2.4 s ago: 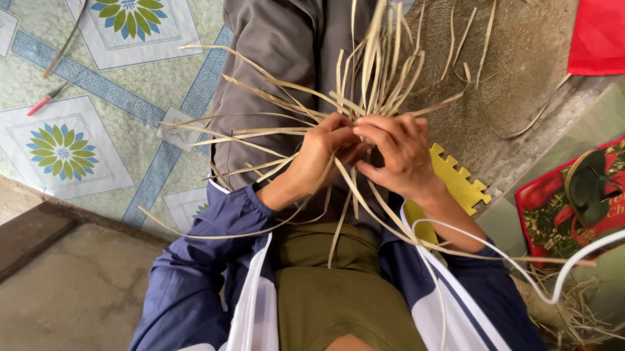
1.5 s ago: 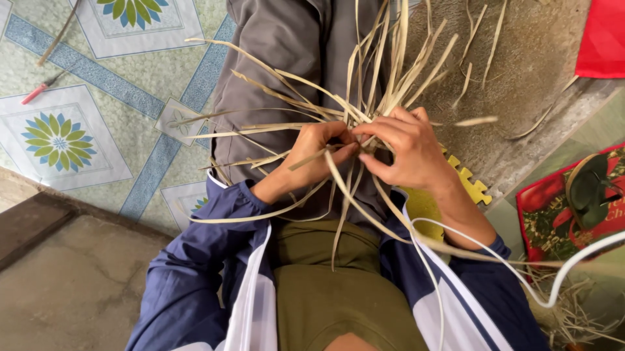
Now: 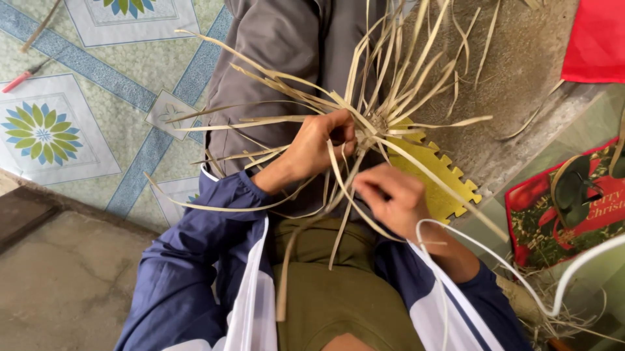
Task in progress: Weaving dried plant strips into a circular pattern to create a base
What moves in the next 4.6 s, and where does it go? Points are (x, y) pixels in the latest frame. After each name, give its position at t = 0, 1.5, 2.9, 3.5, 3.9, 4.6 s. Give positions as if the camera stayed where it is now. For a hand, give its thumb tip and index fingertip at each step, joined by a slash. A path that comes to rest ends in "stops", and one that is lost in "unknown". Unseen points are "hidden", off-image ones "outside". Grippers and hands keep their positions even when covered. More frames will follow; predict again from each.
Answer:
left hand: (356, 146)/(351, 138) (367, 145)/(368, 131) (371, 138)/(363, 129) (378, 147)/(376, 129) (369, 147)/(368, 137) (357, 135)/(365, 103)
right hand: (354, 182)/(353, 179) (389, 143)/(393, 141) (403, 160)/(404, 161) (391, 140)/(382, 146) (363, 147)/(375, 145) (363, 122)/(370, 111)

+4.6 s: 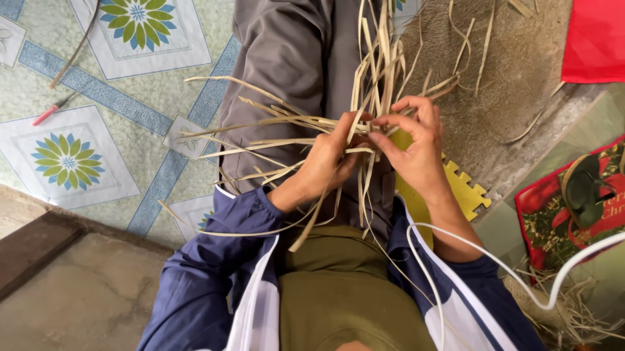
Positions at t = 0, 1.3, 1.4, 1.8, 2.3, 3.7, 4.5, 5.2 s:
left hand: (365, 147)/(370, 117) (366, 152)/(365, 127) (372, 156)/(372, 133) (370, 157)/(366, 130) (372, 152)/(362, 126) (370, 147)/(369, 143) (373, 141)/(372, 140) (375, 137)/(371, 138)
right hand: (370, 134)/(376, 123) (371, 163)/(370, 161) (378, 149)/(383, 156) (382, 137)/(421, 99) (365, 172)/(361, 172) (372, 161)/(379, 156) (372, 135)/(372, 128) (380, 152)/(374, 150)

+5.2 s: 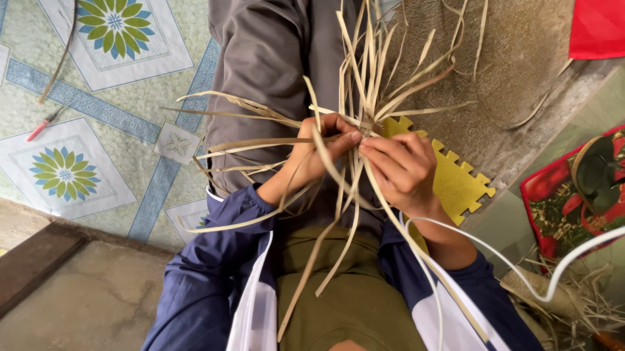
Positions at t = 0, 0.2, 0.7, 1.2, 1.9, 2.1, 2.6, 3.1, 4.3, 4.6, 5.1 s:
left hand: (361, 134)/(357, 135) (361, 140)/(356, 138) (363, 147)/(354, 134) (365, 149)/(360, 141) (370, 154)/(367, 152) (367, 155)/(366, 149) (363, 153)/(364, 147) (364, 145)/(359, 138) (365, 140)/(361, 117) (358, 137)/(361, 120) (361, 143)/(363, 121)
right hand: (366, 150)/(359, 149) (365, 156)/(357, 154) (371, 148)/(370, 149) (371, 158)/(384, 146) (378, 140)/(384, 139) (378, 141)/(385, 132) (373, 151)/(377, 140) (370, 160)/(371, 162) (371, 137)/(374, 136) (374, 139)/(376, 139) (359, 151)/(358, 147)

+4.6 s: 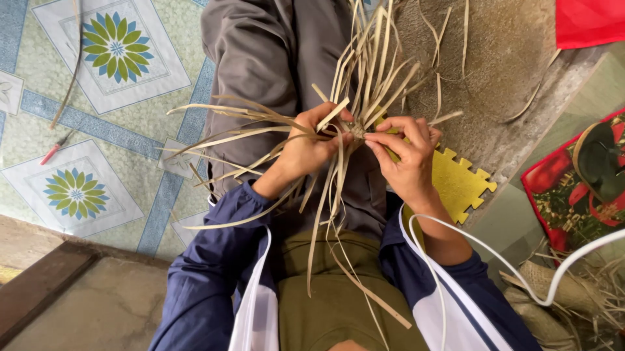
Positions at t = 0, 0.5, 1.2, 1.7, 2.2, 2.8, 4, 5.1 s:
woven straw piece with loose strips: (356, 127) (353, 128) (360, 123) (351, 118) (342, 112) (329, 106) (333, 96) (390, 48)
left hand: (351, 138)/(353, 121) (355, 143)/(355, 122) (365, 128)/(366, 121) (358, 112)/(356, 110) (330, 57)/(316, 26) (347, 110)/(337, 107) (352, 87)/(349, 86) (368, 150)/(354, 108)
right hand: (366, 138)/(368, 138) (354, 151)/(352, 147) (322, 153)/(325, 141) (331, 125)/(318, 134) (318, 133)/(312, 133) (292, 120)/(281, 113) (285, 132)/(276, 122) (372, 103)/(369, 130)

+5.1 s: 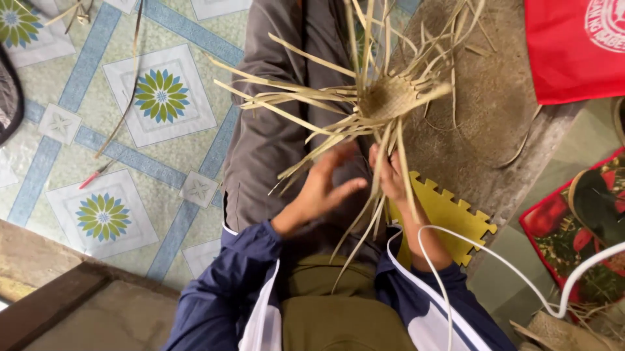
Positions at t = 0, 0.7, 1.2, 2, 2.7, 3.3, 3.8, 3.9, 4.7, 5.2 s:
woven straw piece with loose strips: (385, 101) (376, 101) (356, 97) (352, 146) (349, 147) (344, 152) (345, 149) (347, 151) (342, 153) (340, 153)
left hand: (365, 182)/(354, 147) (350, 139)/(344, 127) (377, 104)/(354, 96) (357, 154)/(356, 149) (353, 149)/(351, 152) (261, 97)/(229, 59) (345, 154)/(343, 153) (345, 158)/(346, 155) (349, 156)/(344, 154) (345, 160)/(342, 161)
right hand: (371, 145)/(369, 168) (357, 148)/(357, 127) (334, 141)/(342, 145) (407, 198)/(408, 172) (369, 152)/(359, 139) (355, 159)/(349, 151) (353, 167)/(350, 158) (359, 162)/(368, 143) (347, 172)/(343, 170) (347, 164)/(346, 160)

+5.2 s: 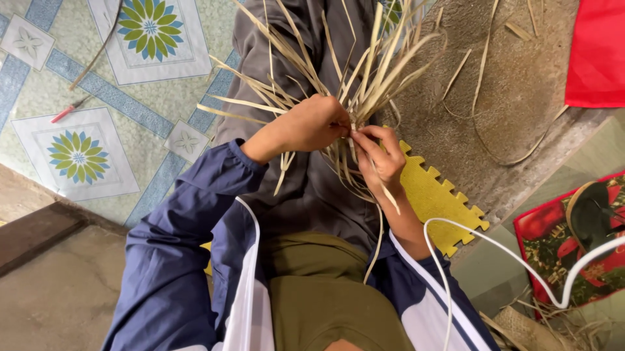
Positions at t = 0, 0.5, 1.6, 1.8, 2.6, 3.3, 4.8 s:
left hand: (351, 132)/(347, 132) (356, 131)/(350, 133) (360, 138)/(358, 135) (358, 135)/(357, 131) (350, 134)/(361, 114) (356, 134)/(367, 106) (357, 150)/(361, 113)
right hand: (354, 136)/(353, 132) (358, 139)/(359, 140) (363, 134)/(368, 133) (362, 134)/(362, 134) (356, 129)/(363, 122) (365, 133)/(367, 131) (360, 140)/(365, 128)

